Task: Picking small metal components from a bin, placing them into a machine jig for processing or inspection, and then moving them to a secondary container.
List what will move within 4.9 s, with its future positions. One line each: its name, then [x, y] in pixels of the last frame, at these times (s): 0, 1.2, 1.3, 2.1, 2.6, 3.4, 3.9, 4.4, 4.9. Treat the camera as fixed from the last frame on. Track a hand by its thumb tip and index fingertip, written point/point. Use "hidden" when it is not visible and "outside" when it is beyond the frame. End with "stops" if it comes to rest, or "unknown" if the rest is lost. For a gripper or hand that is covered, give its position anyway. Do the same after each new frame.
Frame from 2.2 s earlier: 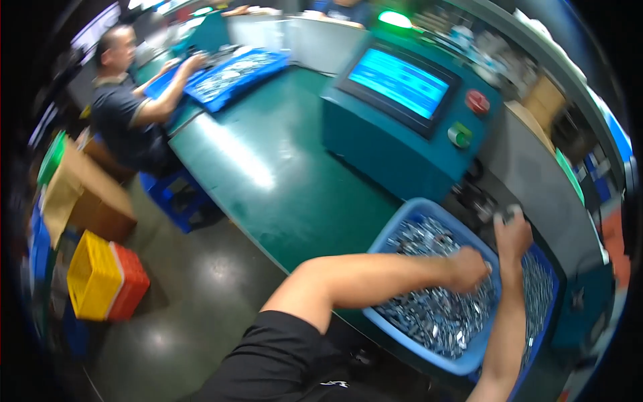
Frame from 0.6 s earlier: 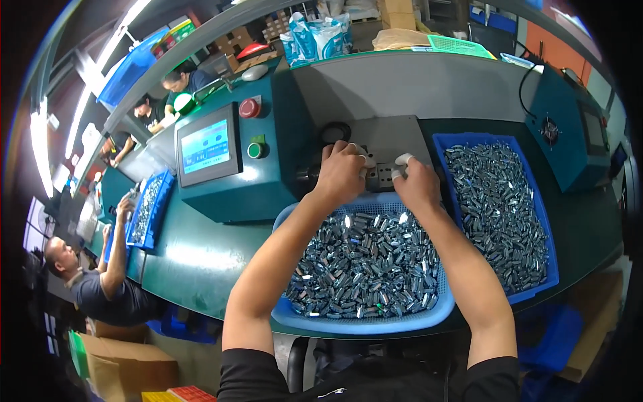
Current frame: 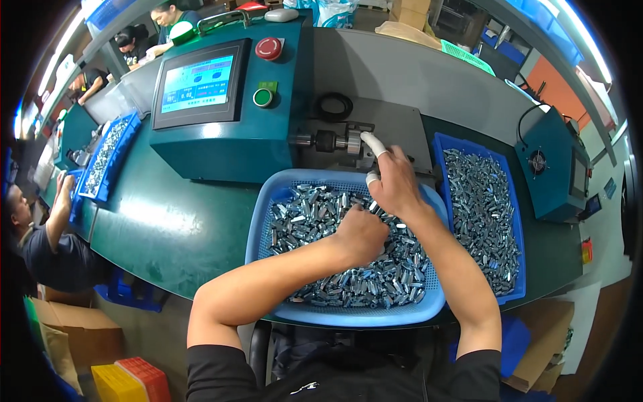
sliding metal jig block: [369, 157] [367, 150] [367, 150] [367, 150] [392, 158] [385, 160] [387, 157] [376, 151] [385, 156]
small silver metal component: [363, 145] [363, 145] [363, 145] [458, 157] hidden hidden hidden hidden hidden
small silver metal component: hidden hidden hidden [384, 210] [374, 177] [374, 144] [369, 144] stops
left hand: [371, 246]/[368, 243] [376, 246]/[377, 233] [372, 232]/[374, 220] [371, 217]/[378, 210] [383, 185]/[378, 175] [361, 148]/[369, 139] [367, 149]/[374, 145] [390, 257]/[378, 245] [377, 260]/[376, 249]
right hand: [382, 174]/[373, 135] [380, 149]/[387, 125] [369, 142]/[380, 119] [454, 154]/[469, 155] [410, 149]/[414, 142] [406, 149]/[407, 143] [407, 152]/[407, 141] [394, 164]/[391, 133] [386, 171]/[386, 131]

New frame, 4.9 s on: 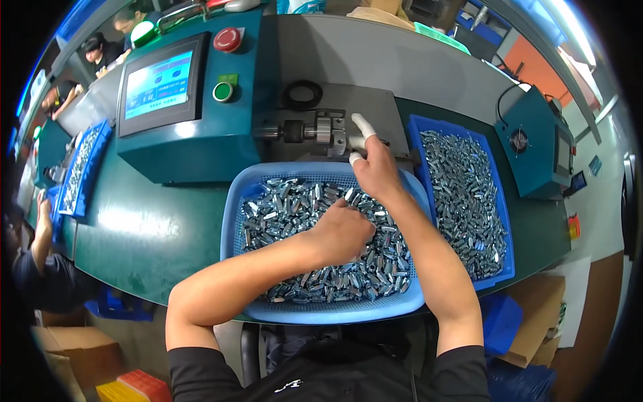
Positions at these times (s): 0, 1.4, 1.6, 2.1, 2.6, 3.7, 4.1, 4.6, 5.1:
sliding metal jig block: [341, 140] [341, 140] [341, 140] [358, 141] [353, 142] [353, 141] [340, 139] stops
small silver metal component: [335, 131] [353, 103] [435, 151] hidden hidden hidden hidden hidden hidden
small silver metal component: hidden hidden hidden [351, 199] [342, 126] [335, 132] stops
left hand: [356, 251]/[354, 240] [334, 225]/[338, 216] [339, 219]/[345, 211] [344, 202]/[353, 194] [333, 131]/[342, 123] [348, 211]/[346, 205] [351, 240]/[348, 233] [351, 245]/[352, 234] [351, 232]/[355, 223]
right hand: [360, 159]/[358, 117] [352, 124]/[356, 117] [436, 152]/[444, 150] [366, 124]/[379, 103] [373, 133]/[379, 111] [369, 148]/[368, 119] [360, 159]/[349, 124] [355, 159]/[356, 125] [358, 141]/[378, 113]

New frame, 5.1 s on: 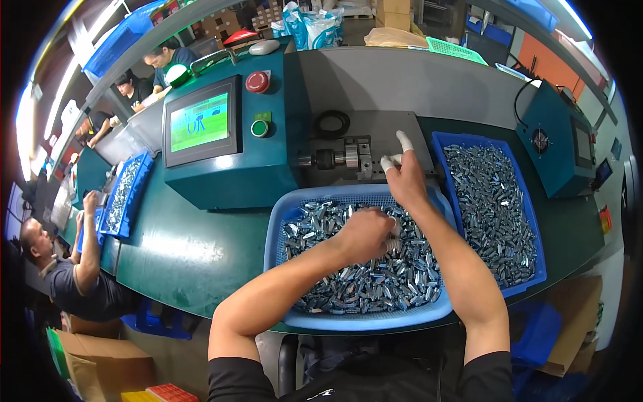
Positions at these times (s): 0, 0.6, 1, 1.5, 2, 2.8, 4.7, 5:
sliding metal jig block: [368, 162] [368, 162] [368, 162] [386, 164] [371, 165] [365, 164] stops
small silver metal component: [362, 155] [372, 146] [482, 162] hidden hidden hidden hidden hidden
small silver metal component: hidden hidden [383, 212] [370, 162] [365, 159] [359, 155] stops
left hand: [385, 246]/[387, 238] [376, 235]/[381, 226] [376, 218]/[385, 211] [366, 162]/[376, 155] [360, 159]/[370, 152] [380, 256]/[377, 245] [385, 250]/[383, 244] [375, 246]/[375, 239]
right hand: [383, 162]/[399, 133] [374, 153]/[383, 134] [477, 155]/[487, 163] [405, 145]/[413, 130] [393, 156]/[397, 134] [385, 179]/[369, 148] [388, 168]/[387, 133] [373, 155]/[377, 129]

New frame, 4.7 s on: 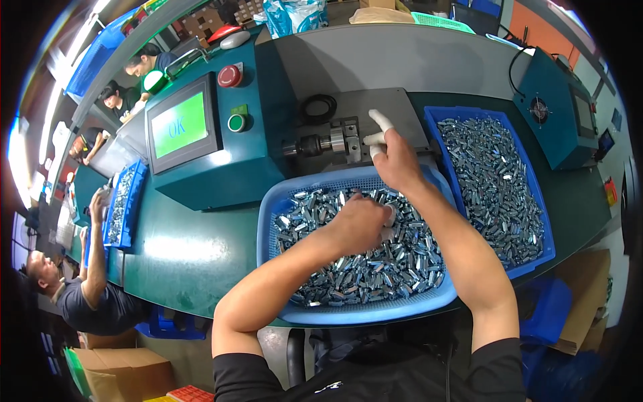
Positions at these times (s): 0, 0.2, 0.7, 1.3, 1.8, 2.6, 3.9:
sliding metal jig block: [355, 146] [349, 143] [364, 145] [370, 143] [363, 145] [348, 141] [348, 141]
small silver metal component: [349, 139] [349, 139] [369, 127] hidden hidden hidden hidden
small silver metal component: hidden hidden hidden [361, 171] [354, 132] [343, 134] [343, 134]
left hand: [383, 234]/[379, 228] [371, 231]/[371, 223] [375, 228]/[376, 219] [358, 175]/[365, 164] [348, 137]/[352, 129] [395, 255]/[383, 244] [391, 227]/[389, 215]
right hand: [378, 148]/[373, 112] [361, 136]/[363, 109] [380, 128]/[386, 124] [386, 121]/[394, 106] [380, 135]/[383, 114] [371, 157]/[355, 123] [365, 132]/[367, 105]

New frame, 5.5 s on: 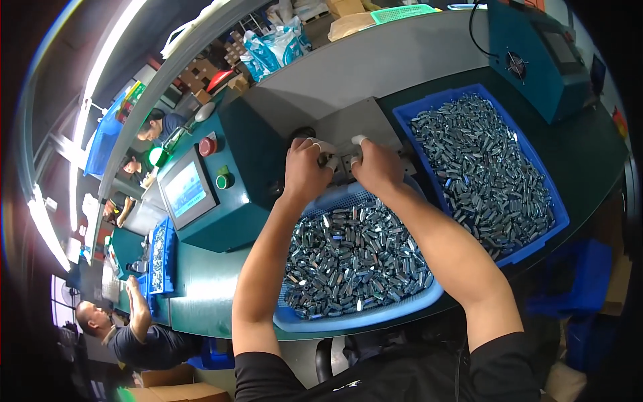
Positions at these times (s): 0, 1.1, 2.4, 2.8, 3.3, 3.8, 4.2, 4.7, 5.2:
sliding metal jig block: [344, 165] [339, 167] [325, 173] [325, 173] [325, 173] [325, 173] [325, 173] [325, 173] [347, 165]
small silver metal component: [331, 157] [319, 169] [319, 169] [319, 169] [319, 169] [324, 163] [327, 159] [442, 130] hidden
left hand: [331, 161]/[331, 150] [369, 225]/[362, 218] [370, 262]/[370, 256] [385, 262]/[381, 253] [381, 261]/[379, 250] [388, 236]/[388, 229] [395, 225]/[390, 214] [377, 213]/[378, 206] [342, 191]/[341, 182]
right hand: [359, 158]/[359, 142] [366, 158]/[353, 133] [344, 183]/[327, 156] [342, 181]/[323, 157] [353, 177]/[344, 151] [355, 156]/[351, 133] [344, 151]/[345, 130] [447, 123]/[460, 114] [363, 146]/[365, 127]

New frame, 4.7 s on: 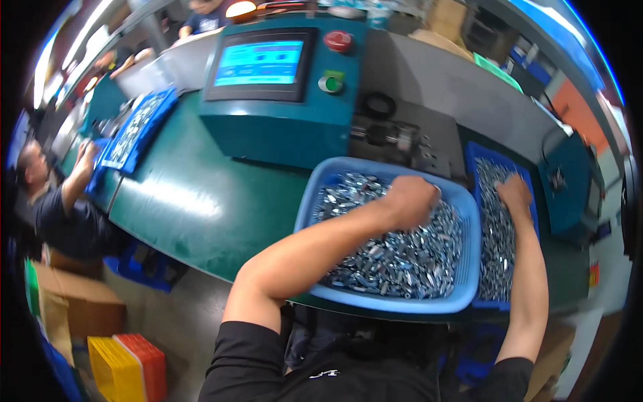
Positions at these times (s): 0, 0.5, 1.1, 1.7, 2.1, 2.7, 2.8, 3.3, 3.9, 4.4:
sliding metal jig block: [432, 161] [443, 162] [442, 156] [440, 161] [433, 159] [418, 155] stops
small silver metal component: hidden [410, 171] [398, 142] [414, 147] stops
left hand: [423, 213]/[425, 208] [412, 177]/[417, 169] [402, 144]/[410, 140] [406, 159]/[417, 150] [405, 150]/[414, 147] [262, 378]/[309, 372] [230, 386]/outside [173, 377]/outside [280, 320]/[511, 300] [276, 324]/[458, 323]
right hand: [497, 181]/[507, 182] [439, 152]/[447, 139] [431, 156]/[436, 141] [435, 159]/[438, 142] [436, 160]/[438, 142] [433, 167]/[430, 135] [440, 169]/[434, 136] [430, 169]/[423, 135] [433, 171]/[429, 133] [445, 165]/[444, 134]

